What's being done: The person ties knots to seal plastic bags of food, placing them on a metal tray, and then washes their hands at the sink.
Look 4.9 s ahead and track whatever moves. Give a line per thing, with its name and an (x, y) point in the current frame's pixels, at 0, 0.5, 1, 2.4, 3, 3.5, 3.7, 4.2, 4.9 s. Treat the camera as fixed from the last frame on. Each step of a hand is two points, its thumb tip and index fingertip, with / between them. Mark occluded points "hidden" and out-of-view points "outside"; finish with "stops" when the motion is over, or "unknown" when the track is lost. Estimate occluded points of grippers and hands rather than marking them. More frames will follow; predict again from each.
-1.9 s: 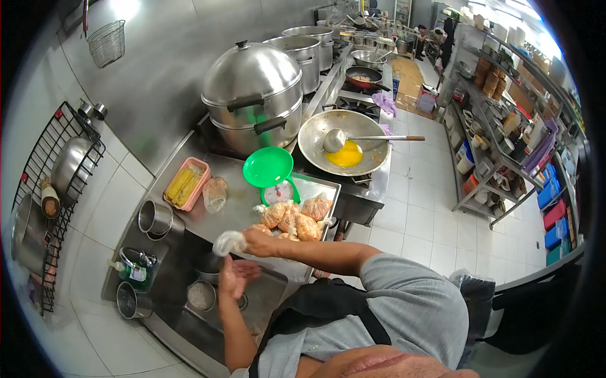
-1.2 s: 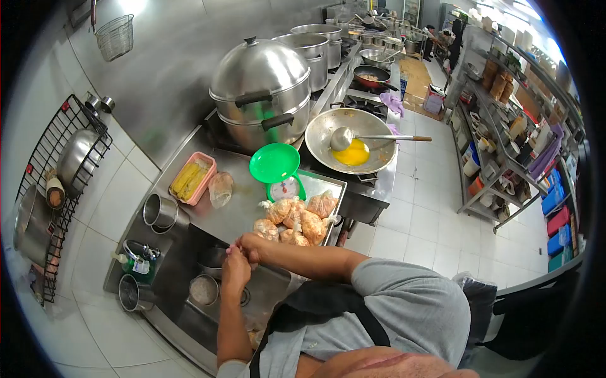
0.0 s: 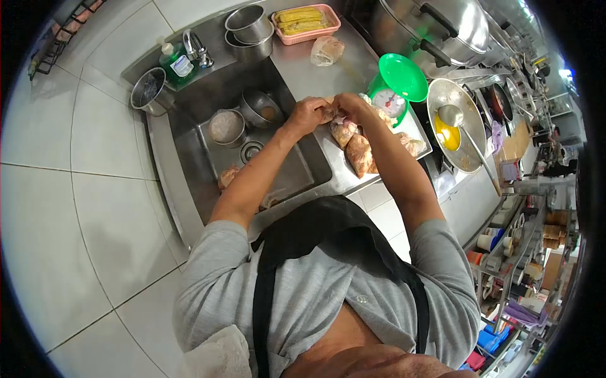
clear plastic bag of food: (327, 112) (326, 122) (337, 104) (346, 91) stops
clear plastic bag of food: (327, 51) (327, 51) (327, 51) (311, 104) (274, 133) (282, 125) (312, 101) (308, 119) (317, 113)
left hand: (325, 110)/(328, 108) (327, 102)/(324, 96) (333, 72)/(333, 55) (338, 141)/(338, 124) (281, 112)/(299, 115) (299, 130)/(297, 128) (301, 133)/(303, 137) (324, 95)/(320, 96) (327, 111)/(326, 108)
right hand: (333, 104)/(333, 109) (333, 107)/(330, 104) (352, 89)/(356, 91) (341, 79)/(327, 86) (298, 146)/(283, 121) (292, 115)/(284, 119) (301, 105)/(297, 110) (320, 101)/(325, 102) (321, 109)/(326, 111)

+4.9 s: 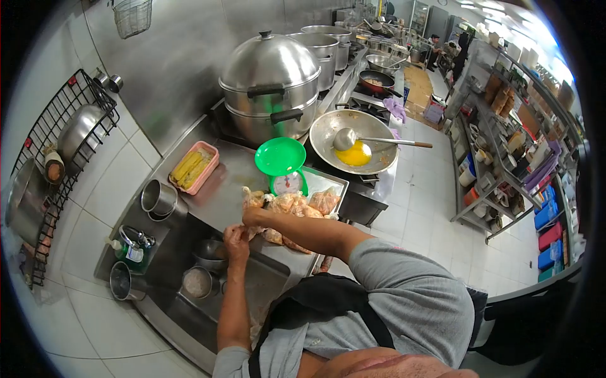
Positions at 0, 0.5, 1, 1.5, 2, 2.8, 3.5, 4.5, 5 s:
clear plastic bag of food: (250, 230) (253, 231) (237, 189) (237, 196) stops
clear plastic bag of food: hidden hidden (248, 324) (256, 321) (225, 270) (238, 256) (248, 226) (266, 223) (264, 222)
left hand: (245, 230)/(243, 228) (244, 222)/(241, 221) (211, 247)/(204, 240) (269, 309)/(264, 308) (215, 257)/(214, 246) (232, 251)/(250, 246) (241, 263)/(243, 261) (276, 240)/(279, 235) (271, 231)/(267, 226)
right hand: (246, 228)/(251, 226) (249, 222)/(248, 219) (237, 180)/(237, 179) (247, 241)/(247, 243) (238, 258)/(231, 255) (237, 255)/(231, 248) (235, 238)/(235, 245) (277, 229)/(279, 232) (278, 231)/(273, 229)

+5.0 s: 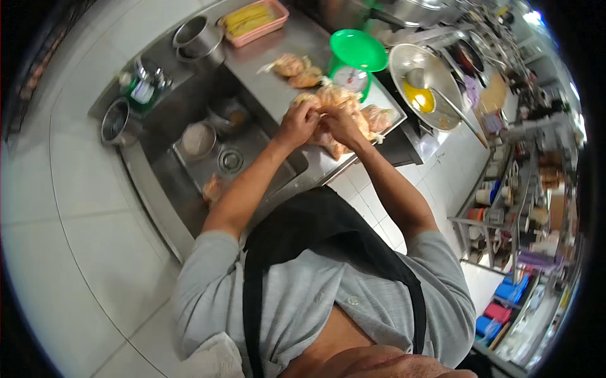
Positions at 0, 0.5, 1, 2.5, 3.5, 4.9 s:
clear plastic bag of food: (308, 104) (339, 110) stops
clear plastic bag of food: (213, 188) (213, 188) (214, 191) (233, 132) (253, 117) (327, 126)
left hand: (316, 115)/(315, 109) (325, 109)/(330, 97) (221, 191)/(216, 176) (243, 130)/(268, 137) (257, 147)/(262, 150) (319, 122)/(324, 119)
right hand: (322, 120)/(317, 115) (333, 100)/(331, 100) (354, 95)/(354, 92) (257, 129)/(248, 114) (262, 108)/(257, 115) (325, 117)/(326, 121)

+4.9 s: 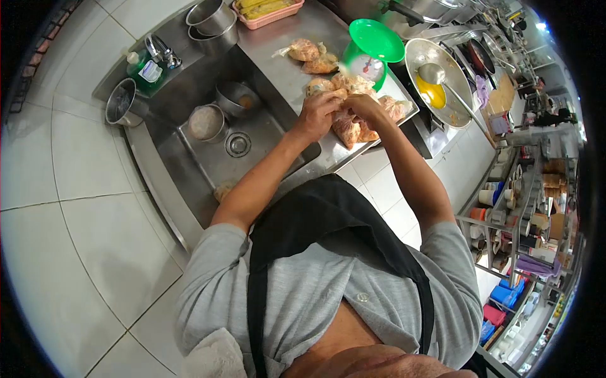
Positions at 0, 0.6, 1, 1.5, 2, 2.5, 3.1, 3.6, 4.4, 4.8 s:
clear plastic bag of food: (341, 113) (340, 113) (332, 93) (306, 72) stops
clear plastic bag of food: (223, 193) (223, 193) (223, 193) (216, 191) (269, 100) (352, 77) (282, 108) (307, 55) (353, 107) (343, 106)
left hand: (337, 108)/(341, 105) (336, 103)/(338, 96) (317, 85)/(318, 71) (251, 202)/(245, 197) (253, 100)/(260, 89) (301, 112)/(278, 88) (277, 124)/(277, 130) (265, 106)/(271, 108) (331, 109)/(336, 103) (333, 102)/(336, 95)
right hand: (342, 104)/(342, 108) (343, 104)/(339, 101) (342, 65)/(345, 70) (305, 89)/(302, 90) (264, 127)/(259, 119) (304, 77)/(300, 77) (279, 118)/(274, 123) (283, 87)/(279, 93) (336, 98)/(335, 103) (336, 103)/(335, 102)

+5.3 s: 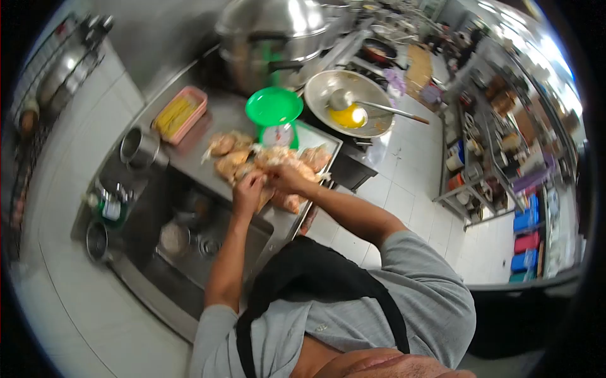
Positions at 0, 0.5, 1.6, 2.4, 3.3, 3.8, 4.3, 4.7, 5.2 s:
clear plastic bag of food: (263, 192) (242, 153) hidden (240, 144) stops
clear plastic bag of food: hidden hidden (222, 195) (224, 223) (196, 163) (277, 172) (273, 173) (282, 174) (258, 163)
left hand: (262, 178)/(261, 174) (210, 192)/(204, 180) (228, 213)/(210, 189) (215, 202)/(228, 198) (207, 184)/(211, 185) (262, 157)/(262, 155) (257, 162)/(258, 156) (264, 161)/(263, 154) (206, 255)/(195, 249)
right hand: (271, 179)/(266, 175) (246, 128)/(245, 127) (225, 212)/(220, 197) (236, 231)/(219, 217) (219, 177)/(217, 176) (268, 156)/(266, 159) (269, 154)/(267, 157) (266, 156)/(269, 154) (275, 148)/(275, 148)

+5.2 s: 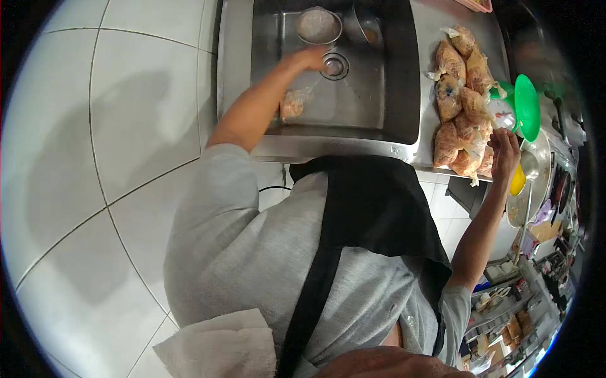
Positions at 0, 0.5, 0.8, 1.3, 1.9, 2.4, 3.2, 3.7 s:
clear plastic bag of food: (293, 104) (298, 99) (360, 80) (446, 86) (386, 74) (438, 94) (466, 121) (459, 137)
left hand: (335, 73)/(329, 56) (312, 89)/(310, 89) (363, 92)/(359, 85) (434, 126)/(446, 79) (386, 59)/(394, 70) (410, 105)/(406, 108) (462, 138)/(469, 137) (462, 133)/(468, 132)
right hand: (502, 131)/(500, 128) (480, 137)/(479, 133) (374, 99)/(394, 71) (434, 93)/(448, 73) (392, 120)/(391, 99) (425, 73)/(414, 71) (467, 135)/(464, 139) (464, 137)/(461, 133)

